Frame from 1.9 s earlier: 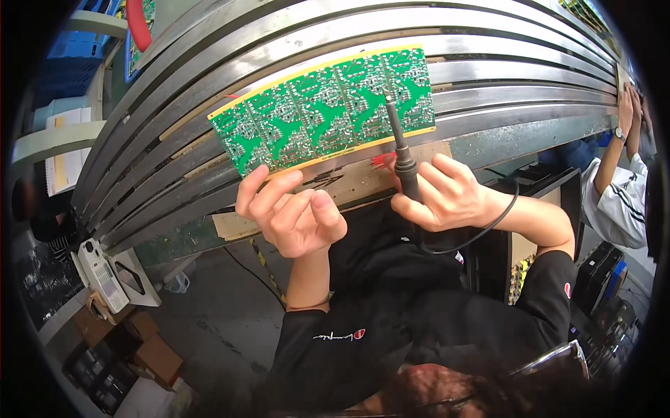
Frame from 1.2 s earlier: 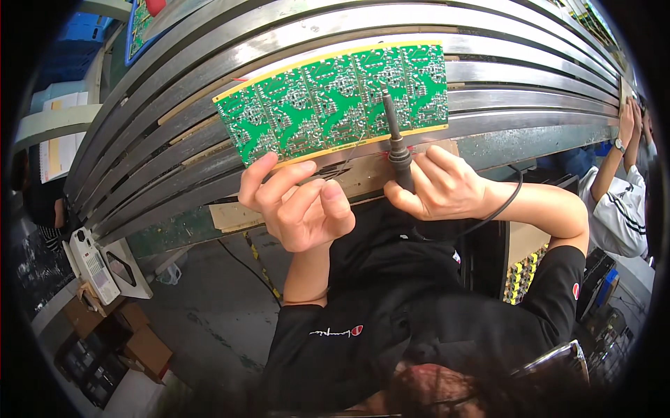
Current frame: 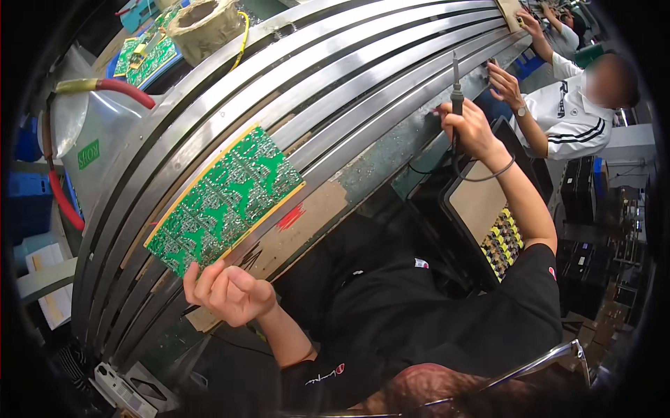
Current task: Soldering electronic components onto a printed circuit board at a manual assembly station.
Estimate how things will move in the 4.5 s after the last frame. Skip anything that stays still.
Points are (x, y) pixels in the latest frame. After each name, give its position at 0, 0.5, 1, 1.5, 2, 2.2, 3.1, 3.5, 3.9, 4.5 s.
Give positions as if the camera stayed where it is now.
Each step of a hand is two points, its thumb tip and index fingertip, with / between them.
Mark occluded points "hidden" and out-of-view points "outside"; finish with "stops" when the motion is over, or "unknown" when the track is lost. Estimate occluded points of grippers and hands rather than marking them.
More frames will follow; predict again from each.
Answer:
black soldering iron: (457, 98) (461, 89) (442, 119) (323, 110) (214, 46) (227, 59) (356, 174) (347, 200) stops
thin solder wire: hidden (230, 253) (233, 246) (245, 237) (244, 235) (244, 234) (274, 228) (275, 229) (273, 231) (276, 224)
short red wires: (434, 112) (440, 102) (446, 100) (454, 96) (454, 96) (454, 96) hidden hidden hidden hidden
left hand: (228, 272)/(231, 271) (227, 267)/(229, 265) (229, 264)/(232, 261) (236, 253)/(240, 250) (237, 248)/(240, 248) (238, 249)/(242, 250) (265, 242)/(263, 247) (270, 241)/(267, 247) (269, 243)/(264, 250) (269, 237)/(267, 243)
right hand: (441, 123)/(443, 121) (452, 113)/(451, 109) (409, 151)/(424, 157) (321, 163)/(307, 138) (221, 55)/(201, 39) (241, 81)/(224, 57) (379, 191)/(358, 168) (367, 218)/(351, 202) (370, 220)/(350, 203) (363, 221)/(347, 206)

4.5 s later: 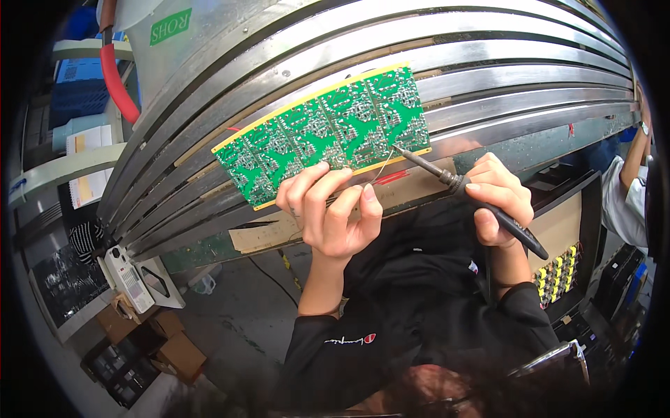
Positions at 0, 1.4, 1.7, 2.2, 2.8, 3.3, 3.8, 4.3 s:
black soldering iron: (461, 186) (497, 175) (496, 157) (477, 142) (469, 149) (529, 95) (485, 30) (480, 124)
thin solder wire: (378, 175) (397, 154) (390, 131) (390, 116) (359, 114) (343, 144) (378, 124) (392, 99)
left hand: (364, 185)/(360, 191) (383, 168)/(386, 167) (374, 145)/(377, 143) (378, 134)/(380, 129) (358, 133)/(358, 122) (333, 168)/(338, 160) (361, 145)/(364, 139) (375, 122)/(378, 112)
right hand: (469, 213)/(462, 191) (507, 207)/(499, 181) (510, 190)/(500, 162) (492, 172)/(481, 146) (478, 183)/(472, 157) (537, 142)/(524, 95) (501, 66)/(487, 33) (500, 159)/(484, 124)

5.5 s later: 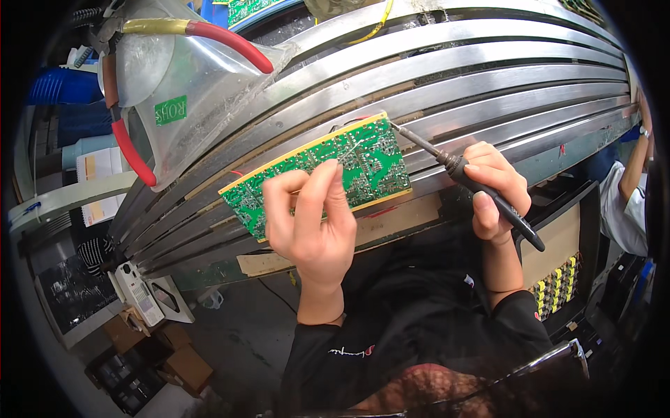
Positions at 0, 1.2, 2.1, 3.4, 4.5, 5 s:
black soldering iron: (459, 168) (423, 21) (470, 150) (420, 14) (518, 24) hidden
thin solder wire: (345, 153) (332, 182) (337, 184) (250, 213) (304, 177) (305, 173)
green circuit board panel: (317, 173) (317, 173) (317, 173) (317, 173) (475, 77) outside
left hand: (337, 173)/(338, 167) (326, 197)/(326, 196) (329, 199)/(329, 197) (256, 226)/(258, 226) (302, 194)/(300, 192) (301, 190)/(300, 188)
right hand: (470, 198)/(461, 170) (460, 59)/(424, 18) (499, 177)/(474, 146) (442, 51)/(418, 13) (499, 125)/(510, 70) unknown

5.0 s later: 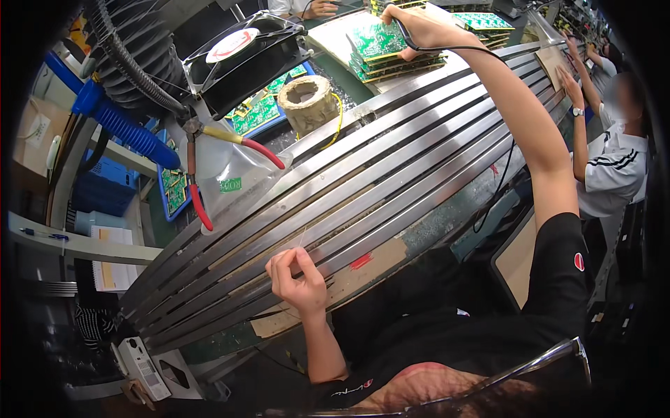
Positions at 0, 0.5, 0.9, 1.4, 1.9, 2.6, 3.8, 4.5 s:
black soldering iron: (399, 25) (404, 111) (380, 108) stops
thin solder wire: (303, 240) (305, 239) (299, 235) (292, 230) (286, 225) (294, 224) hidden hidden
pair of circuit board panels with yellow transformers: hidden hidden hidden (561, 281) (561, 281) (566, 278) (588, 266) (358, 259)
left hand: (301, 253)/(300, 251) (301, 253)/(301, 253) (295, 250)/(297, 250) (290, 241)/(286, 236) (283, 236)/(279, 234) (289, 237)/(285, 236) (303, 262)/(301, 259) (353, 313)/(319, 315)
right hand: (399, 51)/(392, 24) (392, 107)/(410, 122) (427, 207)/(429, 191) (547, 298)/(547, 302) (562, 257)/(566, 262) (567, 287)/(572, 280) (582, 276)/(588, 259) (371, 269)/(361, 241)

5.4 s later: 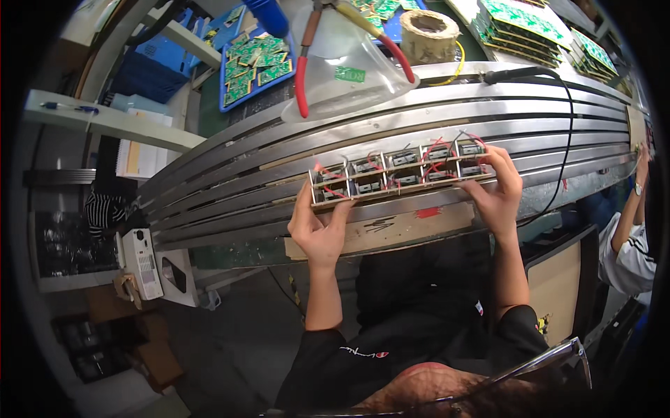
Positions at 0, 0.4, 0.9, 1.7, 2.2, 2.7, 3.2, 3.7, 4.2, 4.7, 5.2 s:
pair of circuit board panels with yellow transformers: (400, 171) (378, 179) (374, 188) (373, 186) (363, 161) (369, 175) (318, 182) (236, 211) stops
pair of circuit board panels with yellow transformers: (542, 326) hidden hidden hidden (532, 337) (524, 346) (528, 345) (545, 355) (484, 246) (432, 185) (424, 187)
left hand: (347, 198)/(317, 174) (327, 188)/(309, 184) (419, 212)/(402, 209) (416, 207)/(418, 163) (398, 195)/(420, 148) (431, 206)/(440, 168) (419, 204)/(404, 187) (311, 216)/(298, 238) (425, 311)/(432, 291) (369, 216)/(350, 191) (359, 208)/(342, 175)
right hand: (460, 177)/(472, 144) (431, 172)/(443, 168) (538, 209)/(537, 198) (543, 317)/(548, 315) (542, 333)/(543, 336) (524, 345)/(524, 346) (522, 353)/(525, 344) (539, 366)/(548, 351) (490, 238)/(483, 215) (443, 217)/(443, 190) (469, 187)/(485, 140)

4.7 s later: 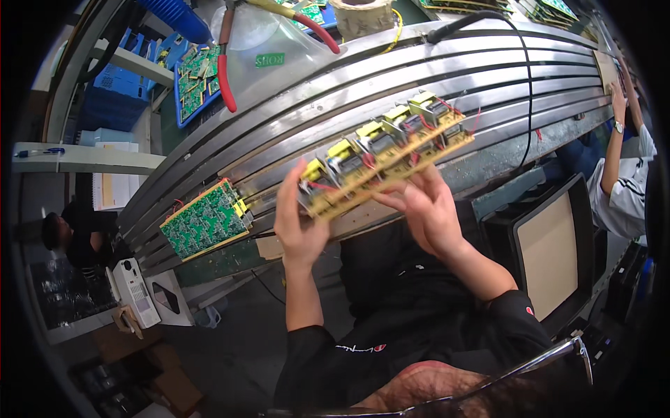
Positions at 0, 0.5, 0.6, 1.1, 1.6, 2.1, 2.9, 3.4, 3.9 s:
thin solder wire: hidden hidden hidden hidden (316, 265) (473, 307) hidden hidden hidden
pair of circuit board panels with yellow transformers: (384, 155) (380, 162) (373, 155) (346, 155) stops
brown cardboard sheet: (549, 254) (549, 254) (549, 254) (549, 254) (547, 256) (548, 257) (504, 390) (525, 352) (539, 348)
left hand: (331, 201)/(300, 178) (320, 195)/(292, 164) (315, 192)/(288, 167) (279, 185)/(271, 179) (411, 274)/(367, 271) (475, 298)/(453, 313) (452, 196)/(449, 191) (413, 163)/(408, 154) (392, 185)/(398, 181)
right hand: (406, 187)/(402, 160) (432, 153)/(438, 99) (430, 147)/(441, 98) (405, 132)/(410, 103) (561, 217)/(562, 215) (545, 306)/(546, 318) (476, 402)/(478, 400) (500, 366)/(501, 367) (573, 335)/(576, 335)

